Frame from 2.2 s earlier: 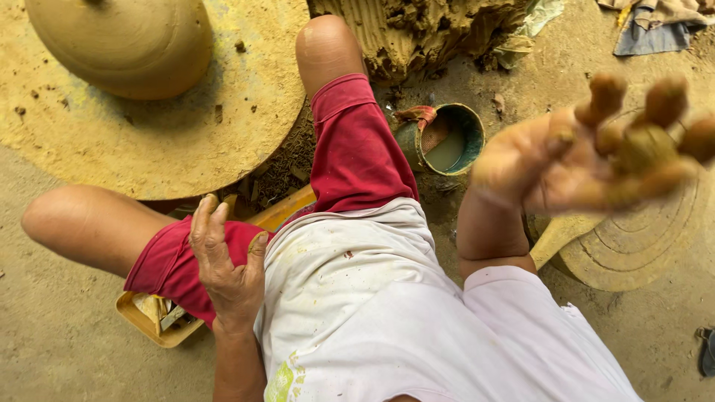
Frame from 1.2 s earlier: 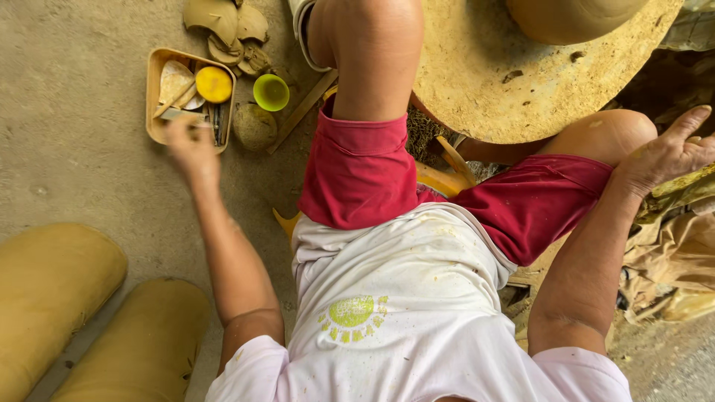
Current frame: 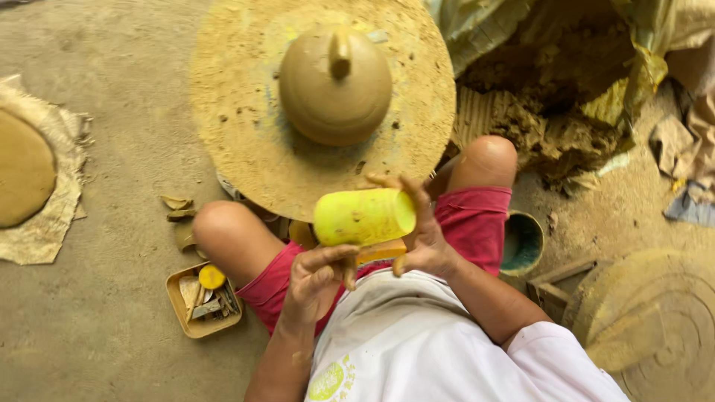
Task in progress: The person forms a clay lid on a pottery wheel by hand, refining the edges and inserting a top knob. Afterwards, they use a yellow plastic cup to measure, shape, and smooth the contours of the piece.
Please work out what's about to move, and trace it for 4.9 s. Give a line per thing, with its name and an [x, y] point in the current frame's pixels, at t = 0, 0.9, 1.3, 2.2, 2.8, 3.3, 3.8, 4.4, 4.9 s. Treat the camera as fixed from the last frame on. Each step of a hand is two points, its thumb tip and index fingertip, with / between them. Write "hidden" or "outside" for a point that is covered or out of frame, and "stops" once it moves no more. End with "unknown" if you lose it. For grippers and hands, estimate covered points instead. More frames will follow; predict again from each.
yellow plastic cup: [364, 217] [426, 74] [396, 69] [368, 61] [367, 63] [366, 64] [360, 73] stops
left hand: [325, 276]/[353, 255] [372, 248]/[369, 233] [376, 248]/[370, 229] [383, 247]/[381, 229] stops
right hand: [396, 280]/[405, 174] [429, 40]/outside [393, 20]/outside outside outside outside [341, 8]/outside [345, 18]/outside [349, 14]/[356, 3]

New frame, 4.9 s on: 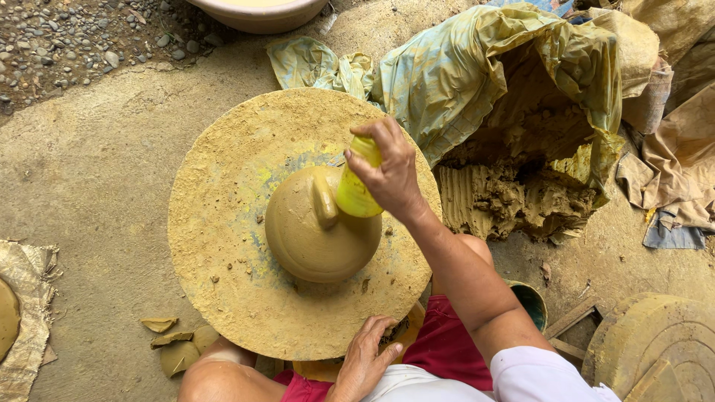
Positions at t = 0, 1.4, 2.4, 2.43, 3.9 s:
yellow plastic cup: [361, 178] [375, 166] [365, 173] [365, 174] [360, 187]
left hand: [400, 346]/[393, 322] [404, 347]/[400, 325] [404, 349]/[399, 326] [404, 348]/[399, 326] [346, 282]/[268, 250]
right hand: [349, 149]/[355, 136] [378, 133]/[377, 121] [360, 148]/[362, 131] [360, 150]/[361, 132] [349, 173]/[356, 146]

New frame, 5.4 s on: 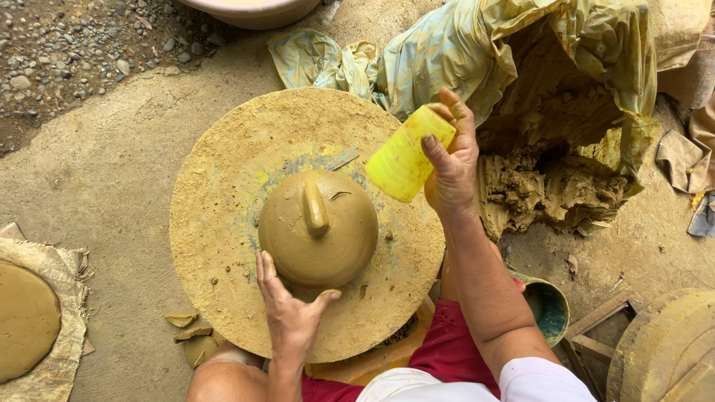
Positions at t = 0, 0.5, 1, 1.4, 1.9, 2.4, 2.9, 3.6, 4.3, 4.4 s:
yellow plastic cup: [409, 154] [231, 242] [240, 217] [277, 202] [436, 202] [415, 300] [402, 324] [331, 292] [312, 275] [311, 273]
round clay-covered pottery wheel: [307, 224] [307, 224] [307, 224] [307, 224] [326, 221] [330, 229] [325, 236] [318, 230] [304, 224] [304, 224]
domed clay piece with top knob: [318, 229] [321, 228] [321, 228] [321, 228] [332, 220] [338, 225] [336, 226] [325, 222] [308, 220] [308, 220]
left hand: [337, 291]/[262, 252] [292, 257]/[198, 215] [258, 232]/[220, 193] [304, 221]/[230, 177] [371, 351]/[328, 312] [410, 356]/[385, 330] [398, 330]/[388, 311] [365, 307]/[329, 288] [361, 308]/[339, 289] [361, 308]/[340, 289]
right hand: [427, 139]/[442, 93] [406, 199]/[388, 141] [352, 164]/[347, 151] [305, 203]/[296, 150] [477, 192]/[451, 140] [421, 331]/[435, 261] [386, 347]/[409, 303] [324, 319]/[326, 299] [308, 300]/[303, 278] [308, 299]/[302, 277]

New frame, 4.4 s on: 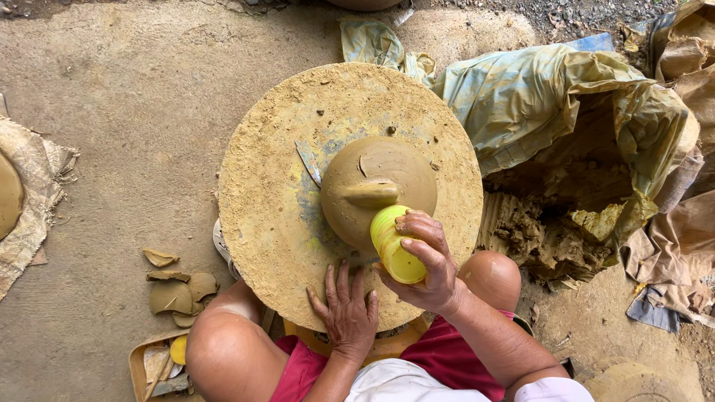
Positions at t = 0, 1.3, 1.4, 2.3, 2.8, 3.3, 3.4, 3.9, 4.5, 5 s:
right hand: [374, 268]/[404, 244] [374, 265]/[402, 243] [374, 265]/[404, 242] [374, 266]/[403, 241] [372, 261]/[401, 239] [371, 257]/[398, 235] [371, 257]/[398, 235] [375, 254]/[401, 234] stops

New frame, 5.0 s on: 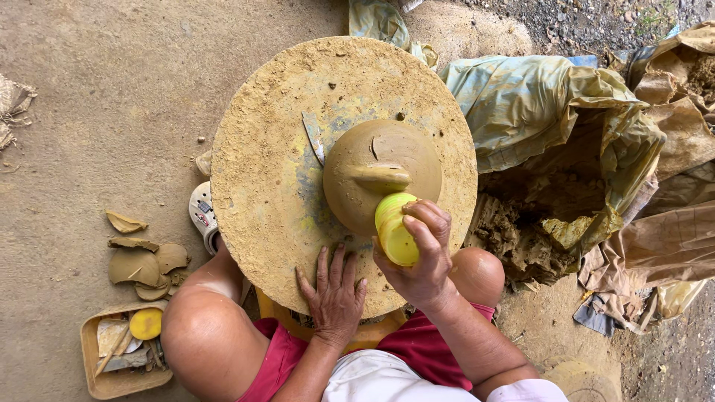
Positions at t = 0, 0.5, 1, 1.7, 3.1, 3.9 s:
yellow plastic cup: [400, 229] [404, 233] [412, 241] [513, 245] [414, 244] [408, 236]
round clay-covered pottery wheel: [344, 179] [344, 179] [344, 179] [360, 196] [351, 190] [343, 181]
domed clay piece with top knob: [382, 179] [382, 179] [382, 179] [393, 196] [390, 191] [384, 184]
left hand: [366, 281]/[352, 256] [368, 282]/[354, 256] [367, 282]/[351, 257] [372, 272]/[338, 238] [347, 258]/[339, 253] [349, 263]/[346, 252]
right hand: [378, 238]/[411, 220] [380, 240]/[416, 222] [385, 248]/[427, 232] [525, 248]/[555, 226] [384, 266]/[440, 234] [378, 258]/[424, 225]

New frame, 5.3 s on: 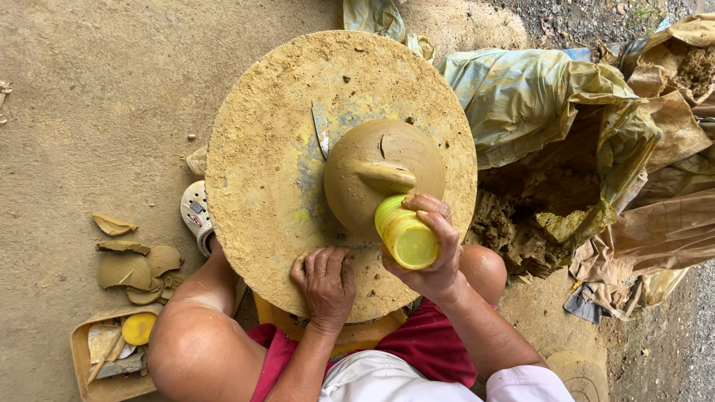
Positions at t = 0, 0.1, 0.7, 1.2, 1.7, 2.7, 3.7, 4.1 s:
yellow plastic cup: [407, 231] [405, 233] [416, 248] [504, 202] [462, 160] [442, 151] [437, 153] [436, 153]
round clay-covered pottery wheel: [341, 176] [341, 176] [344, 181] [347, 174] [353, 187] [342, 184] [334, 185] [334, 185]
domed clay piece with top knob: [384, 180] [384, 180] [385, 182] [390, 180] [399, 191] [393, 188] [387, 189] [387, 189]
left hand: [343, 261]/[344, 249] [342, 261]/[344, 249] [343, 260]/[344, 248] [333, 252]/[332, 244] [342, 269]/[324, 251] [309, 253]/[294, 237] stops
right hand: [379, 250]/[420, 215] [377, 252]/[418, 217] [389, 267]/[444, 238] [498, 220]/[561, 173] [438, 175]/[494, 123] [420, 159]/[466, 111] [414, 158]/[457, 111] [414, 161]/[457, 113]

